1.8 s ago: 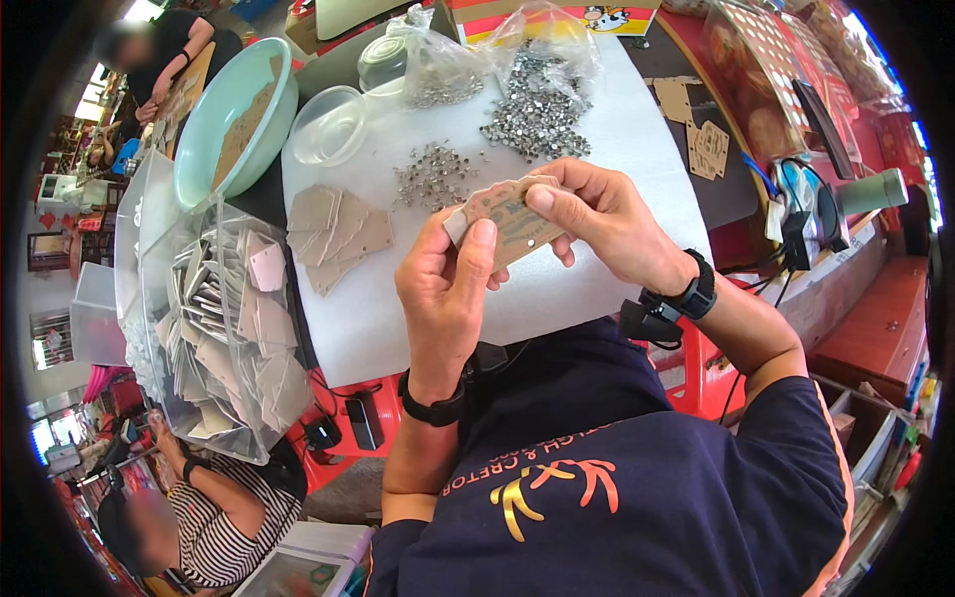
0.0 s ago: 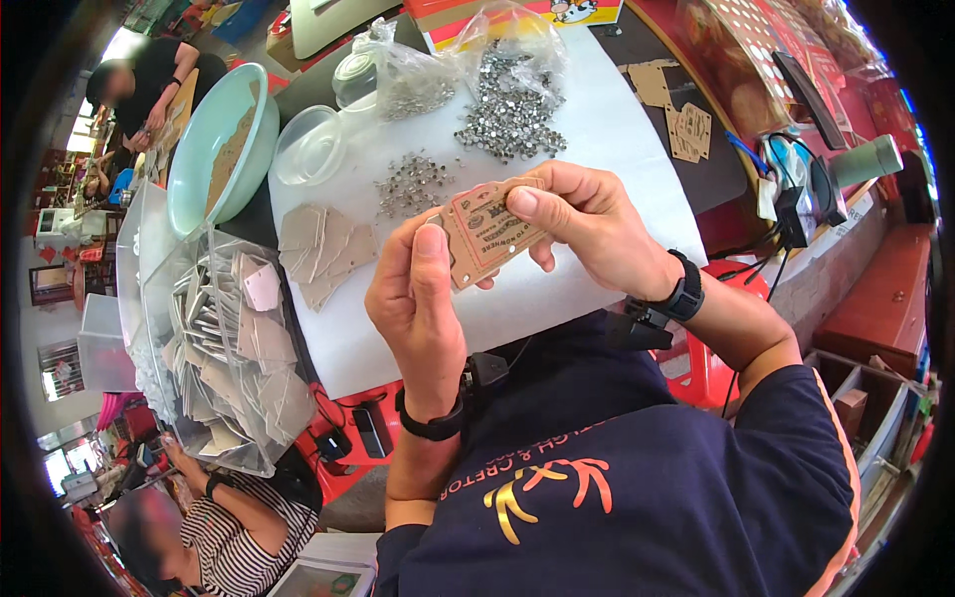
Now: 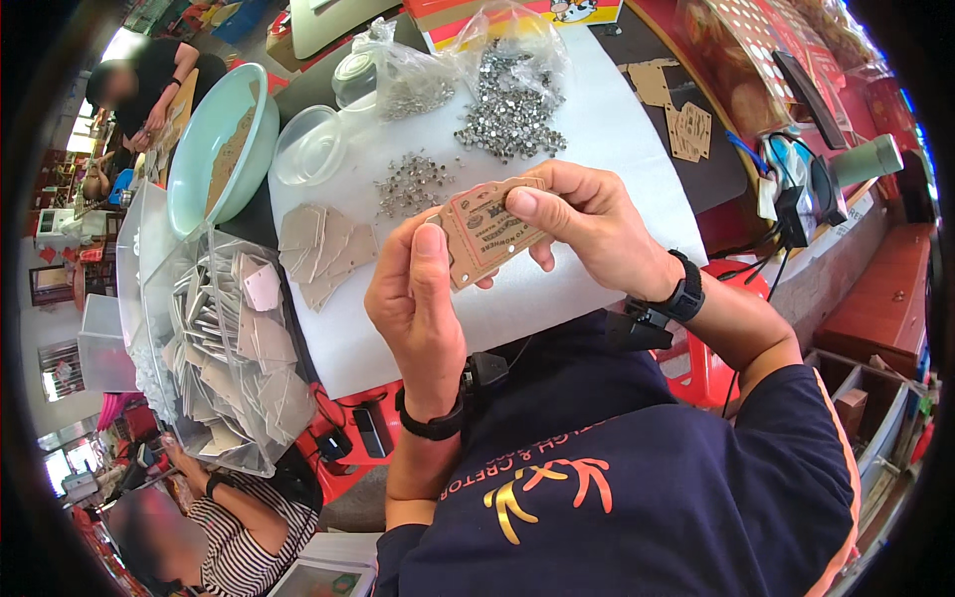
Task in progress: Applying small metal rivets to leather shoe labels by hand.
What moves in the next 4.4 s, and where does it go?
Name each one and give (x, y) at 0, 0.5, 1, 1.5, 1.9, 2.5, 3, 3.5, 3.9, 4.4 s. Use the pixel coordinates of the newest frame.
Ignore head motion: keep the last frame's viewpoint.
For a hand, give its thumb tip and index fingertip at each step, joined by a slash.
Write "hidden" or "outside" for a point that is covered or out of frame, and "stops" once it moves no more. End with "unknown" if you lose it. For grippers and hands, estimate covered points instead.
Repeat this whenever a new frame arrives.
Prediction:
brown leather label with backing: (486, 230) (481, 232) (469, 232) (437, 277) (440, 288) (440, 282) (481, 256) (522, 265) (528, 261) (530, 263)
left hand: (422, 234)/(455, 215) (414, 233)/(446, 210) (416, 237)/(432, 217) (404, 280)/(418, 263) (406, 288)/(416, 271) (411, 282)/(424, 265) (453, 246)/(469, 236) (506, 251)/(513, 246) (511, 248)/(503, 265) (515, 251)/(510, 262)
right hand: (518, 195)/(495, 209) (508, 202)/(493, 209) (492, 206)/(484, 219) (447, 257)/(447, 273) (480, 163)/(484, 163) (487, 154)/(487, 148) (459, 207)/(468, 208) (493, 230)/(508, 233) (499, 231)/(514, 233) (504, 233)/(514, 237)

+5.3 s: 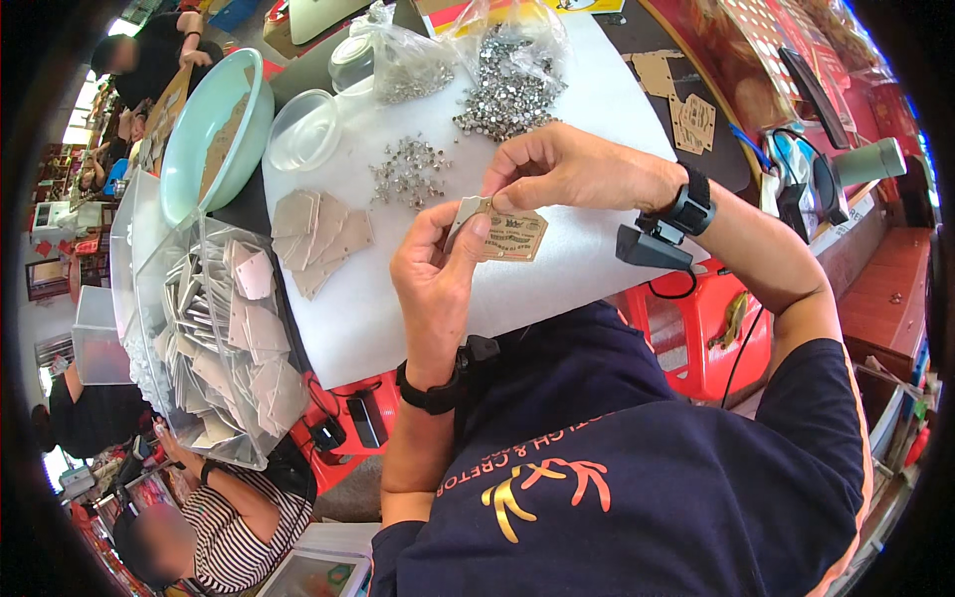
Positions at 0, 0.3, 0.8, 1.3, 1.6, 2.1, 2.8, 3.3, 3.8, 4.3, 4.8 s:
brown leather label with backing: (503, 233) (510, 246) (524, 261) (521, 258) (522, 259) (515, 249) (512, 231) (509, 233) (509, 233) (519, 240) (479, 221)
small silver rivet: hidden hidden hidden hidden hidden hidden (496, 200) (495, 202) (493, 202) (501, 208) (451, 194)
left hand: (482, 218)/(476, 205) (481, 222)/(478, 208) (495, 235)/(498, 220) (499, 236)/(501, 226) (499, 236)/(503, 225) (490, 225)/(496, 215) (492, 209)/(487, 200) (491, 210)/(486, 201) (491, 214)/(486, 204) (495, 222)/(484, 210) (439, 213)/(434, 196)
right hand: (504, 208)/(496, 207) (510, 218)/(504, 214) (523, 231)/(520, 225) (569, 146)/(574, 138) (562, 142)/(569, 137) (570, 184)/(575, 175) (514, 204)/(516, 194) (512, 205)/(518, 195) (510, 211)/(512, 189) (517, 214)/(521, 202) (523, 202)/(512, 208)

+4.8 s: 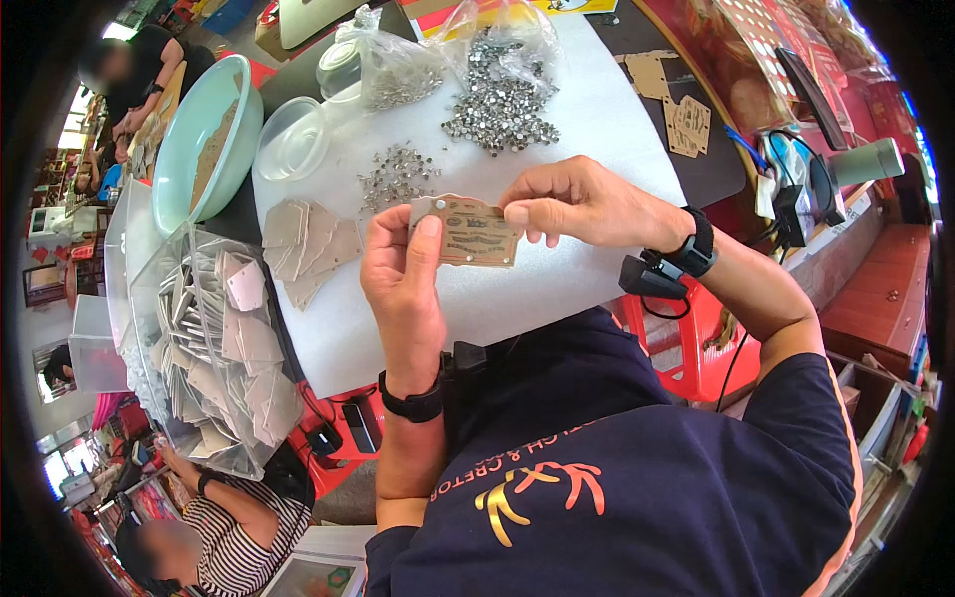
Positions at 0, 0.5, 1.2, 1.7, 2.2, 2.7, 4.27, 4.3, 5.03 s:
brown leather label with backing: (467, 231) (439, 231) (403, 247) (398, 280) (400, 279) (416, 254) (433, 225) stops
small silver rivet: (439, 204) (410, 201) (379, 219) (380, 258) (382, 256) (402, 222) (426, 195) stops
left hand: (427, 224)/(422, 207) (431, 235)/(431, 197) (413, 246)/(401, 215) (404, 284)/(395, 256) (405, 280)/(397, 255) (421, 250)/(421, 225) (452, 220)/(453, 203) (452, 220)/(452, 202) (448, 219)/(442, 200)
right hand: (511, 212)/(501, 217) (492, 221)/(486, 238) (454, 234)/(458, 246) (455, 184)/(453, 178) (441, 184)/(446, 178) (444, 208)/(451, 209) (475, 212)/(465, 209) (474, 211)/(465, 210) (464, 202)/(453, 210)

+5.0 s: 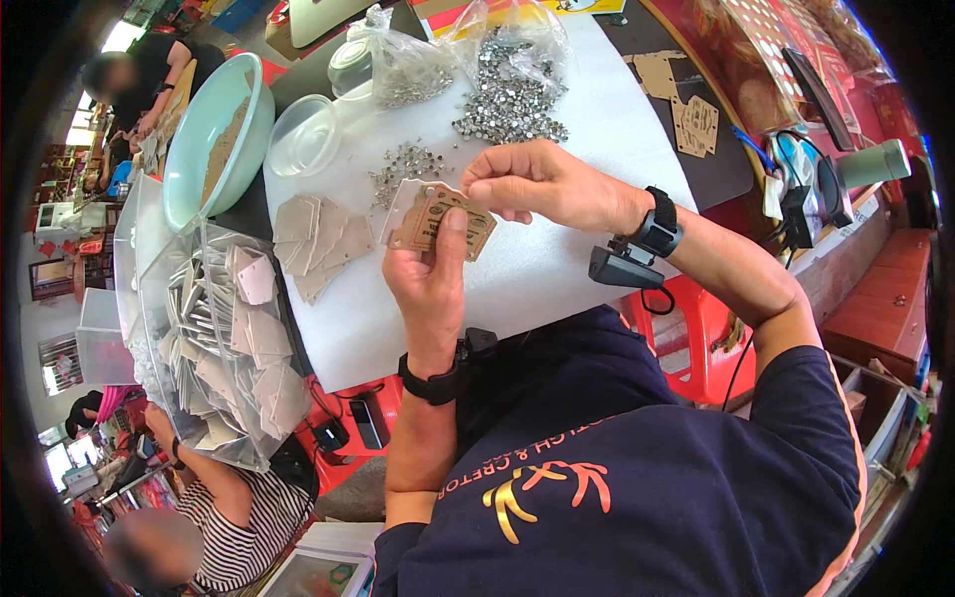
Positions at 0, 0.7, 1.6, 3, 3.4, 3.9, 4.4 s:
brown leather label with backing: (440, 221) (447, 218) (461, 223) (454, 210) (457, 213) (437, 239) (450, 247)
small silver rivet: (431, 191) (440, 191) (443, 187) (438, 177) (442, 179) (424, 209) (437, 219)
left hand: (458, 215)/(453, 196) (465, 212)/(457, 190) (467, 217)/(465, 193) (463, 202)/(459, 178) (466, 203)/(461, 178) (447, 227)/(445, 211) (456, 240)/(454, 221)
right hand: (474, 198)/(464, 206) (484, 203)/(468, 199) (495, 173)/(486, 205) (496, 192)/(496, 191) (498, 206)/(504, 219) (484, 242)/(503, 252) (512, 229)/(531, 232)

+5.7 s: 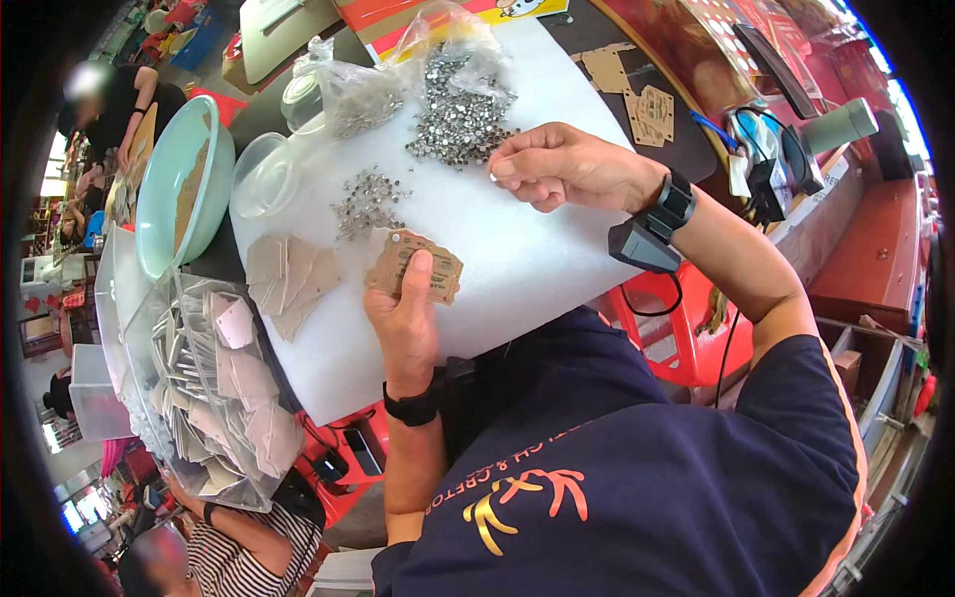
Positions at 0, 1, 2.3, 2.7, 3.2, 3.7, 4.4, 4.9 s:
brown leather label with backing: (415, 266) (415, 246) (415, 246) (422, 250) (402, 248) (375, 274) (350, 301) (355, 296)
small silver rivet: (395, 237) (407, 216) (407, 214) (414, 218) (382, 213) (351, 247) (322, 282) (328, 277)
small silver rivet: (492, 178) (447, 223) (438, 222) (445, 227) (423, 222) (390, 249) (356, 282) (363, 275)
left hand: (422, 256)/(420, 239) (432, 236)/(427, 217) (430, 237)/(428, 215) (439, 241)/(435, 219) (410, 238)/(416, 221) (404, 277)/(396, 256) (375, 304)/(363, 281) (382, 300)/(365, 272)
right hand: (501, 162)/(497, 182) (460, 225)/(465, 220) (451, 226)/(449, 218) (456, 231)/(456, 228) (456, 229)/(457, 244) (421, 257)/(431, 258) (423, 173)/(427, 173) (431, 184)/(438, 178)

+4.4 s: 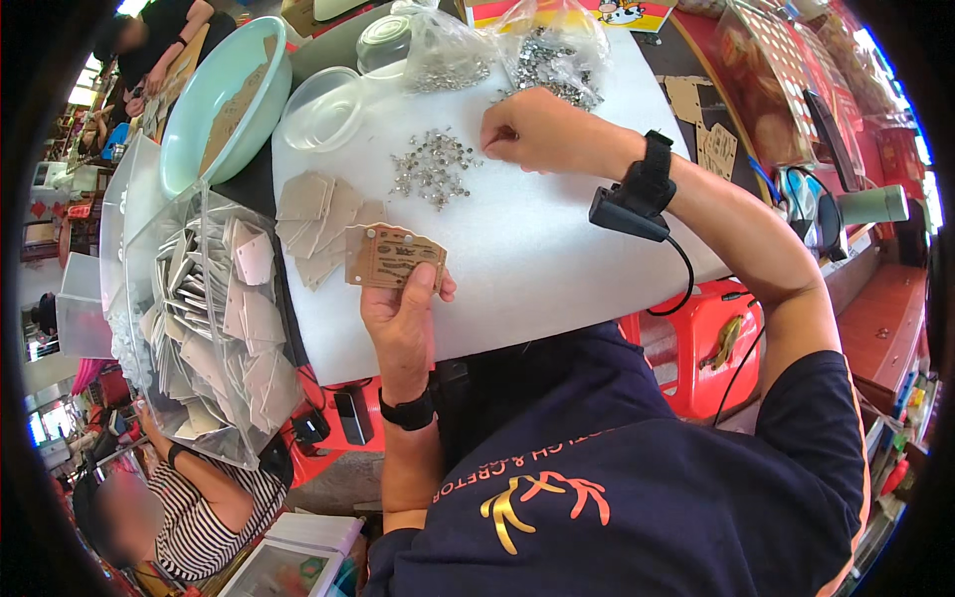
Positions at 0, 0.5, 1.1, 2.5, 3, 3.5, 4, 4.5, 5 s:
brown leather label with backing: (395, 258) (402, 254) (408, 245) (437, 214) (440, 212) (464, 211) (464, 214) stops
small silver rivet: (370, 233) (378, 229) (385, 217) (409, 180) (417, 182) (451, 182) (452, 187) (446, 188) (443, 190)
small silver rivet: (407, 240) (416, 234) (422, 223) (455, 191) (462, 190) (487, 200) (488, 203) (482, 202) (479, 205)
left hand: (423, 267)/(413, 241) (431, 265)/(418, 233) (437, 256)/(426, 226) (468, 226)/(468, 202) (478, 224)/(466, 196) (492, 224)/(476, 193) (491, 229)/(481, 195) (488, 230)/(475, 197) (486, 231)/(471, 198)
right hand: (497, 148)/(498, 149) (499, 160)/(506, 157) (497, 160)/(498, 155) (503, 215)/(491, 229) (510, 202)/(494, 230) (541, 228)/(541, 233) (622, 140)/(618, 135) (605, 153)/(612, 151) (622, 168)/(619, 160)

